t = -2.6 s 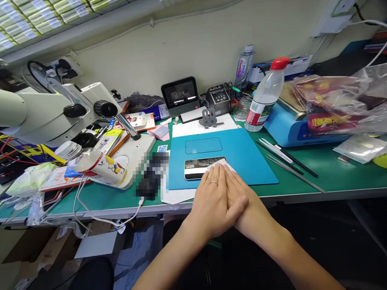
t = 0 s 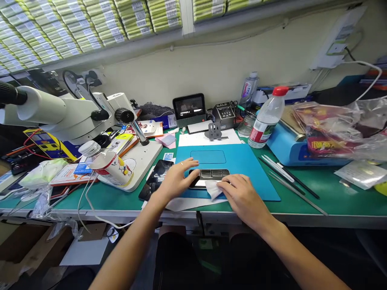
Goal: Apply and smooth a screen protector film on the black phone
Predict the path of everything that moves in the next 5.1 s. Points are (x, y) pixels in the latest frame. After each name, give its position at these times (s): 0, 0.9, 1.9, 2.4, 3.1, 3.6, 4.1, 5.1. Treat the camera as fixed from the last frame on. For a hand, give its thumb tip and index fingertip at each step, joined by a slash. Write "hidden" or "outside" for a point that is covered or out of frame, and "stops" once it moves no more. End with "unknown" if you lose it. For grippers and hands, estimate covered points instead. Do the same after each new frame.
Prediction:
clear screen protector with black border: (208, 157) (212, 152) (235, 191) (229, 230) (213, 180) (218, 178) (214, 177) (210, 176)
white cleaning cloth: (214, 188) (238, 165) (238, 165) (238, 165) (238, 165) (238, 166) (238, 156) (235, 156)
left hand: (198, 170)/(200, 165) (198, 160)/(204, 143) (207, 189)/(242, 190) (200, 207)/(236, 223) (221, 210)/(221, 172) (208, 188)/(206, 165) (207, 188)/(206, 165) (198, 187)/(192, 165)
right hand: (224, 184)/(218, 185) (232, 145)/(227, 143) (258, 217)/(216, 185) outside/(195, 222) (227, 200)/(215, 172) (238, 163)/(234, 154) (234, 164)/(229, 152) (227, 186)/(222, 167)

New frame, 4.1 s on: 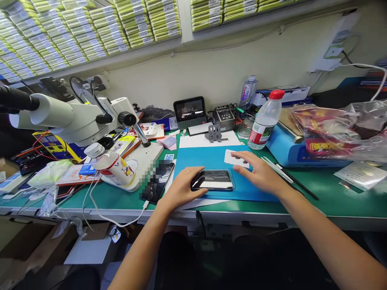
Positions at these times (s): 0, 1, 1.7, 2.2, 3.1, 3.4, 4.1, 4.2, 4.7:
left hand: (206, 189)/(206, 167) (197, 188)/(191, 167) (195, 187)/(192, 168) stops
right hand: (233, 166)/(228, 154) (226, 188)/(221, 169) stops

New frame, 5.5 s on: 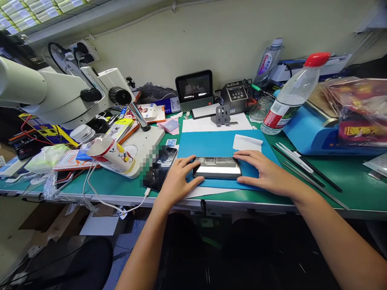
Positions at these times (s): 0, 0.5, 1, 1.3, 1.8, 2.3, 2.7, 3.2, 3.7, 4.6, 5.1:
clear screen protector with black border: (217, 167) (218, 164) (219, 163) (220, 163) (240, 163) (223, 162) (219, 166) stops
left hand: (201, 176)/(201, 163) (202, 171)/(204, 164) (202, 155)/(203, 156) (202, 159)/(203, 162) (220, 178)/(223, 148) (208, 177)/(209, 154) (206, 177)/(203, 151) (200, 174)/(200, 155) stops
right hand: (237, 178)/(231, 156) (239, 175)/(232, 155) (246, 164)/(236, 159) (245, 164)/(236, 163) (262, 150)/(255, 161) (242, 173)/(235, 149) (236, 176)/(232, 156) (235, 177)/(229, 156) (234, 178)/(229, 157) (235, 176)/(231, 156) (248, 147)/(245, 143)

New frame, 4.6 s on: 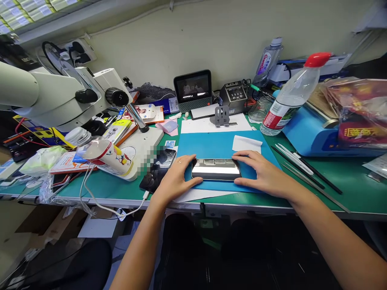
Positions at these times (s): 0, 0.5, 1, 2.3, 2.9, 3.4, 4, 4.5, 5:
white cleaning cloth: (247, 145) (245, 145) (237, 142) (234, 162) (221, 157) (204, 167) (199, 167) (201, 171) (209, 175)
left hand: (200, 176)/(197, 155) (200, 177)/(197, 155) (201, 177)/(196, 155) (201, 181)/(195, 160) (204, 180)/(198, 159) (224, 204)/(213, 166) (225, 197)/(211, 167) (228, 201)/(213, 170) (236, 215)/(219, 176)
right hand: (234, 178)/(230, 157) (247, 148)/(244, 144) (234, 142)/(234, 146) (238, 165)/(239, 169) (220, 158)/(218, 162) (223, 181)/(213, 174) (248, 171)/(242, 162) (245, 172)/(241, 161) (246, 169)/(240, 160)

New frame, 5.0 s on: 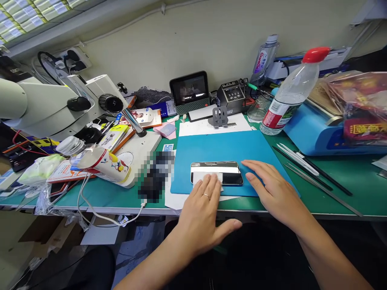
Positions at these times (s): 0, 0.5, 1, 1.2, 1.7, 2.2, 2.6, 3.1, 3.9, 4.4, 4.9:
white cleaning cloth: (208, 180) (216, 179) (224, 175) (219, 178) (219, 180) (220, 179) (222, 179) (226, 180) (204, 170) (208, 172) (198, 174)
left hand: (237, 223)/(218, 181) (248, 217)/(228, 179) (247, 205)/(241, 179) (237, 202)/(236, 181) (236, 208)/(236, 184) (235, 201)/(238, 183) (234, 199)/(240, 182) (238, 200)/(242, 182) (221, 185)/(220, 169) (224, 186)/(225, 170) (207, 189)/(211, 170)

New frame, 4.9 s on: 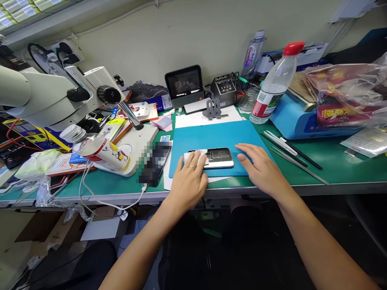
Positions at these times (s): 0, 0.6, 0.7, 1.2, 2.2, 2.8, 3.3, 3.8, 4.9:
white cleaning cloth: (195, 159) (219, 155) (224, 159) (198, 156) (227, 155) (212, 153) (191, 164) (194, 162) (218, 155)
left hand: (204, 172)/(207, 155) (240, 172)/(226, 151) (247, 178)/(233, 156) (220, 168)/(209, 152) (254, 173)/(236, 152) (238, 167)/(219, 149) (207, 180)/(200, 162) (217, 178)/(206, 159) (239, 171)/(229, 151)
right hand: (238, 154)/(233, 147) (238, 154)/(233, 147) (240, 154)/(233, 147) (243, 154)/(235, 148) (247, 154)/(235, 147) (245, 155)/(234, 147) (246, 153)/(235, 146) (245, 153)/(233, 146) (234, 160)/(231, 150)

